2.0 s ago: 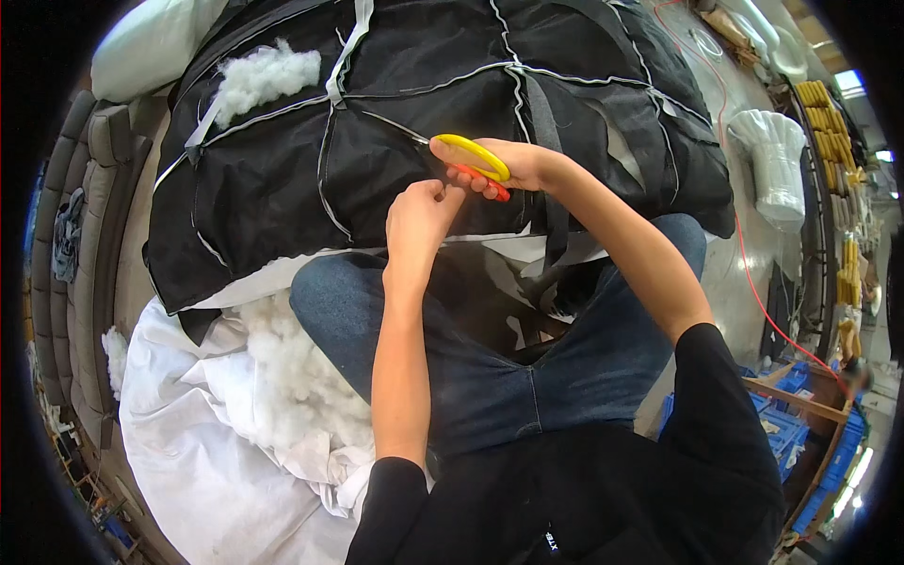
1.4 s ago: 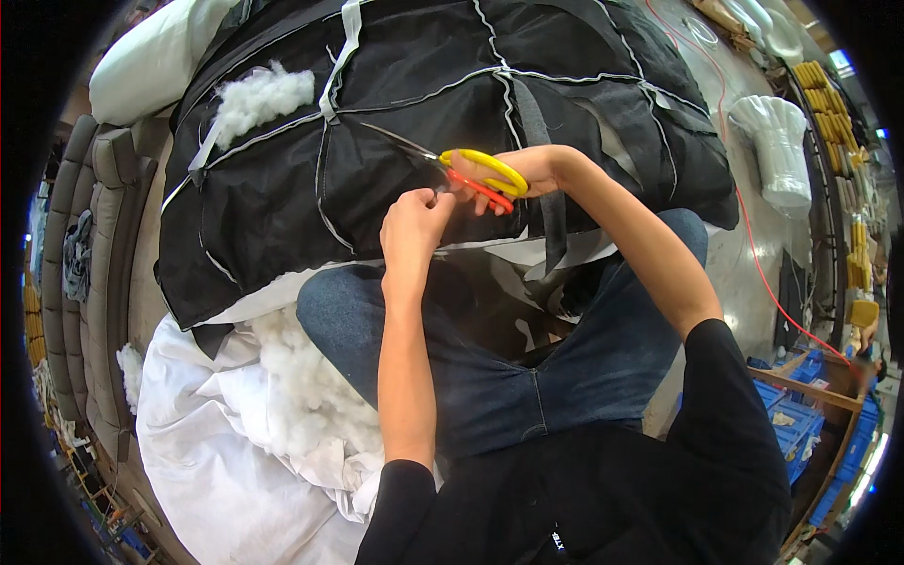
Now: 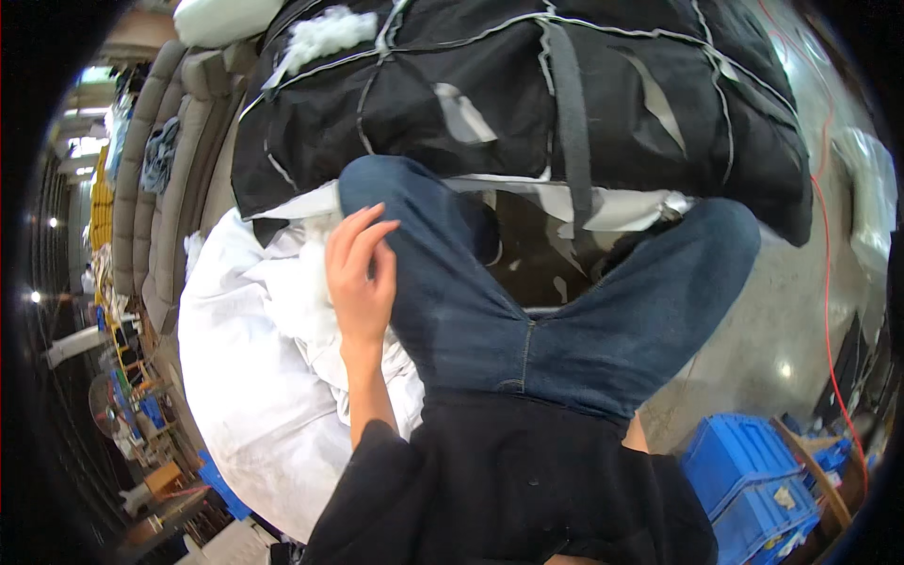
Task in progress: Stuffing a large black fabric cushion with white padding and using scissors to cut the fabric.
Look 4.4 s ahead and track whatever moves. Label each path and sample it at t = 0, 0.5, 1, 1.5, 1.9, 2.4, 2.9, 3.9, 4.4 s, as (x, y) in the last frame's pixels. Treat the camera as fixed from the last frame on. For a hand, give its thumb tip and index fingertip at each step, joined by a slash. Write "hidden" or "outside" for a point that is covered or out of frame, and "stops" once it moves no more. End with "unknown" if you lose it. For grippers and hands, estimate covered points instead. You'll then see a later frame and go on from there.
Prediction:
clump of white padding: (328, 34) (328, 34) (348, 56) (334, 130) (445, 118) (426, 95) (406, 98) hidden hidden
left hand: (383, 242)/(393, 227) (315, 117)/(276, 101) (362, 65)/(343, 54) (332, 149)/(295, 98) (429, 153)/(418, 105) (492, 97)/(499, 78) (462, 129)/(471, 102) (479, 131)/(493, 106) (492, 120)/(506, 96)
right hand: (607, 369)/(605, 378) (621, 308)/(617, 316) (688, 320)/(681, 326) (655, 122)/(654, 103) (496, 119)/(514, 110) (486, 114)/(501, 116) (476, 115)/(490, 119) (498, 136)/(511, 136) (498, 124)/(512, 125)

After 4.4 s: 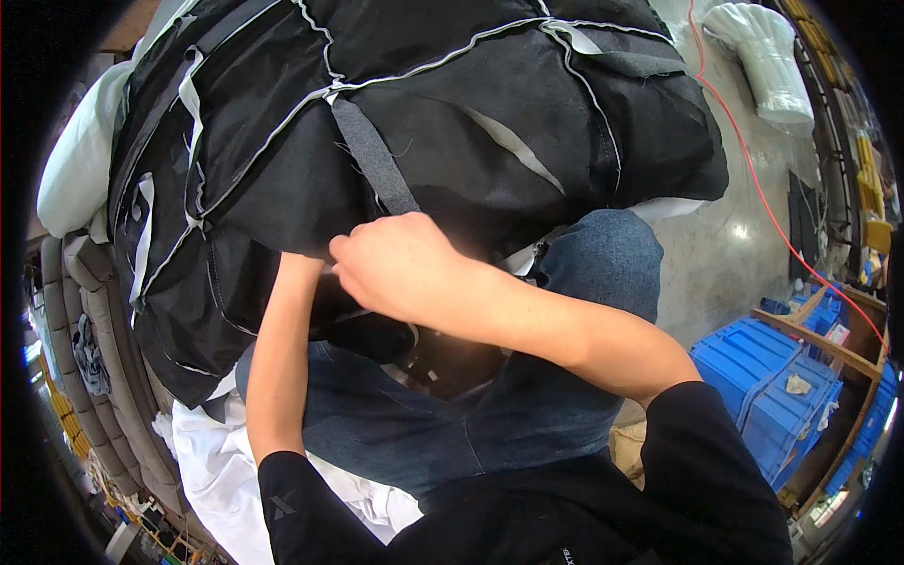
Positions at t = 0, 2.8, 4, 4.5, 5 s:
right hand: (345, 274)/(360, 262) (381, 278)/(393, 268) (389, 278)/(401, 263) (388, 251)/(392, 239) (376, 229)/(393, 216)

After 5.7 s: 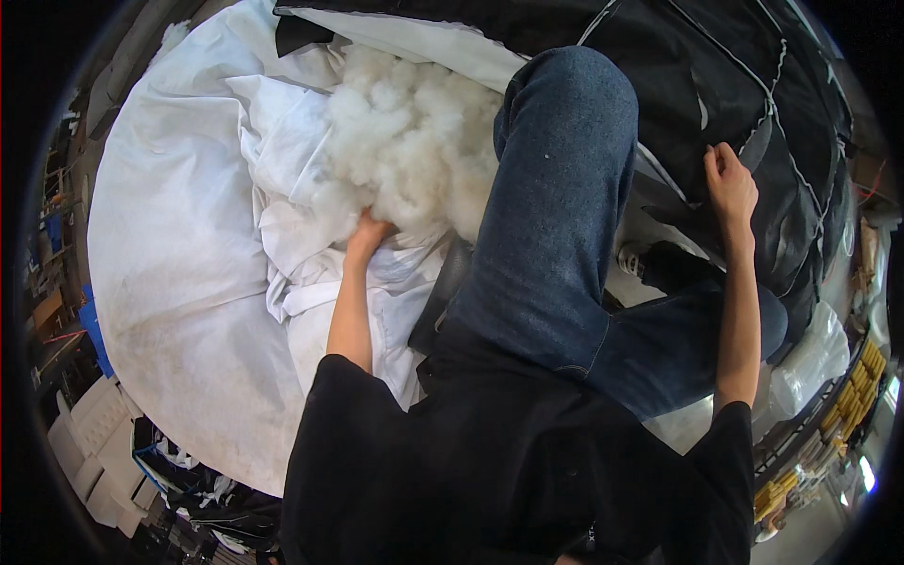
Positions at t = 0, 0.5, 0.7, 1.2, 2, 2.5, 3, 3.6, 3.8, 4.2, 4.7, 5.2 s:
clump of white padding: (353, 198) (251, 259) (258, 156) (638, 63) (740, 166) (798, 160) (792, 157) (789, 165) (792, 165) (783, 165) (757, 137) (642, 117)
small tuft of white padding: hidden hidden hidden hidden hidden (667, 93) (612, 104) (664, 123) hidden hidden hidden hidden
left hand: (381, 217)/(369, 201) (225, 270)/(239, 253) (261, 139)/(275, 128) (441, 71)/(424, 60) (725, 166)/(770, 118) (654, 80)/(674, 76) (616, 101)/(606, 93) (695, 151)/(662, 132) (678, 153)/(656, 143) (678, 119)/(657, 107) (709, 71)/(701, 57) (658, 94)/(667, 87)
right hand: (707, 147)/(715, 159) (702, 143)/(705, 152) (728, 156)/(720, 139) (792, 186)/(788, 158) (750, 176)/(746, 137) (811, 174)/(811, 156) (805, 170)/(803, 151) (798, 174)/(801, 152) (804, 178)/(804, 155) (800, 174)/(803, 155) (777, 143)/(770, 134) (725, 133)/(718, 121)

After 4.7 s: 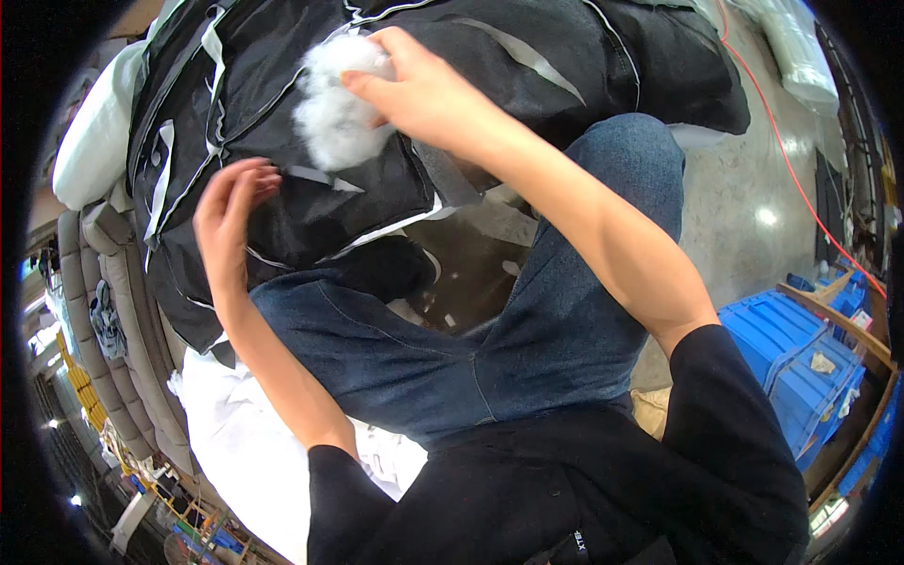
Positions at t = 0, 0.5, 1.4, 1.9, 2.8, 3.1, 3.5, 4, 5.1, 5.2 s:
clump of white padding: (342, 103) (332, 216) (328, 204) hidden hidden hidden hidden hidden hidden hidden
left hand: (265, 174)/(261, 162) (313, 191)/(311, 174) (341, 230)/(314, 183) (349, 164)/(357, 128) (350, 159)/(358, 135) (345, 178)/(334, 170) (351, 188)/(344, 167) (367, 169)/(367, 150) (357, 387)/(333, 399) (340, 380)/(315, 389)
right hand: (337, 84)/(360, 55) (335, 152)/(335, 140) (352, 117)/(353, 111) (359, 116)/(366, 107) (371, 133)/(381, 113) (367, 133)/(379, 114) (375, 140)/(394, 119) (375, 156)/(391, 128) (408, 121)/(396, 104) (407, 120)/(396, 103)

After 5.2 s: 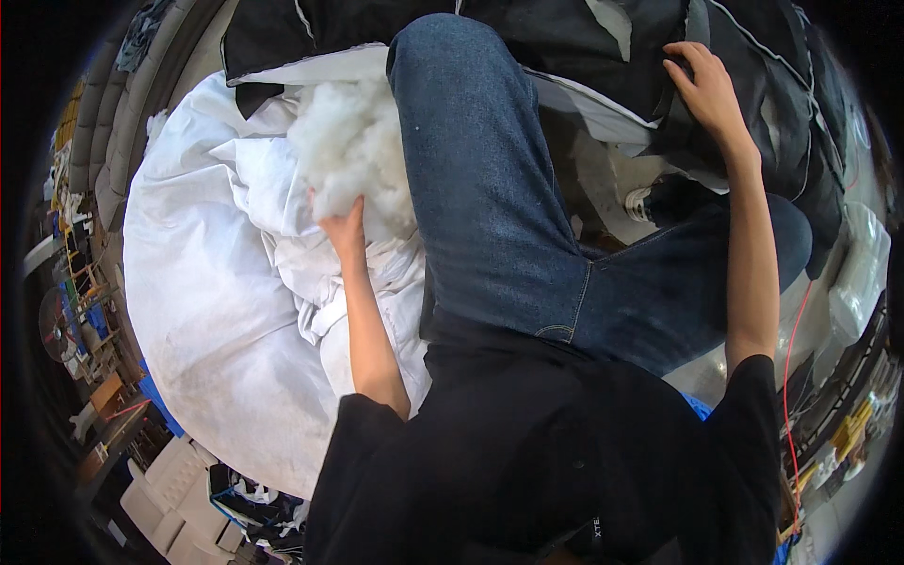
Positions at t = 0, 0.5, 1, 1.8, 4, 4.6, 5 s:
clump of white padding: (336, 191) (291, 246) (518, 130) (726, 35) hidden hidden hidden
left hand: (360, 198)/(322, 190) (267, 245)/(287, 219) (407, 132)/(415, 102) (529, 2)/outside (636, 22)/(637, 24) outside (360, 137)/(317, 109)
right hand: (670, 63)/(669, 47) (663, 53)/(655, 40) (600, 143)/(583, 80) (764, 61)/(747, 33) (579, 28)/(555, 21) outside (716, 78)/(685, 59)

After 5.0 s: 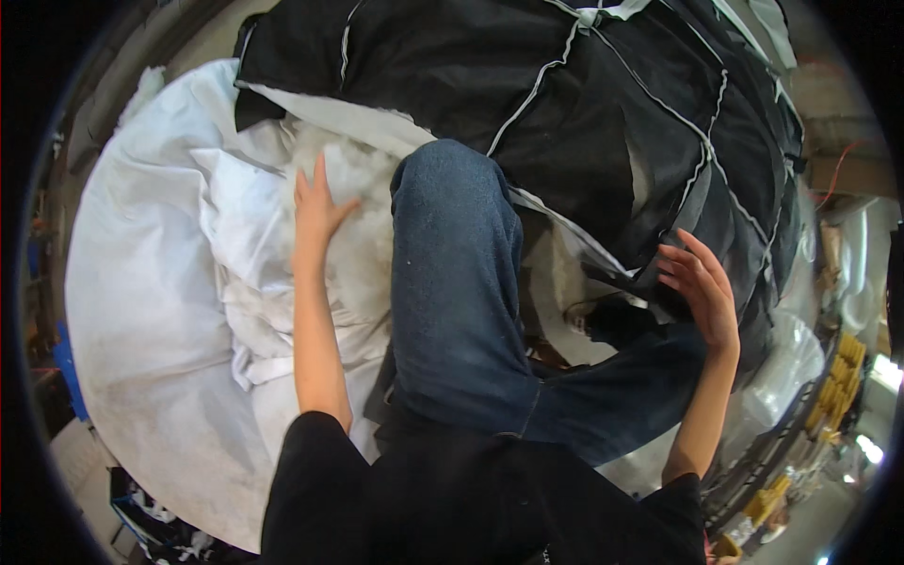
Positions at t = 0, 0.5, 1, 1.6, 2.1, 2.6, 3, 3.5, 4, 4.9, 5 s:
clump of white padding: hidden (258, 218) (734, 182) (699, 241) (667, 101) (552, 7) (577, 31) (634, 63) (689, 93) (649, 88) (654, 97)
small tuft of white padding: hidden hidden hidden hidden (743, 227) (716, 175) (613, 141) hidden hidden hidden hidden
left hand: (350, 201)/(319, 156) (185, 204)/(202, 179) (761, 65)/(774, 113) (691, 249)/(693, 233) (660, 48)/(667, 53) outside outside outside (649, 43)/(659, 33) (618, 19)/(630, 18) (602, 22)/(618, 5)
right hand: (699, 262)/(679, 234) (688, 274)/(672, 254) (710, 304)/(771, 180) (725, 245)/(738, 224) (745, 237)/(756, 222) (703, 193)/(715, 178) (599, 180)/(592, 181) (581, 154)/(571, 177) (686, 147)/(670, 121) (662, 199)/(658, 171) (626, 188)/(619, 161)

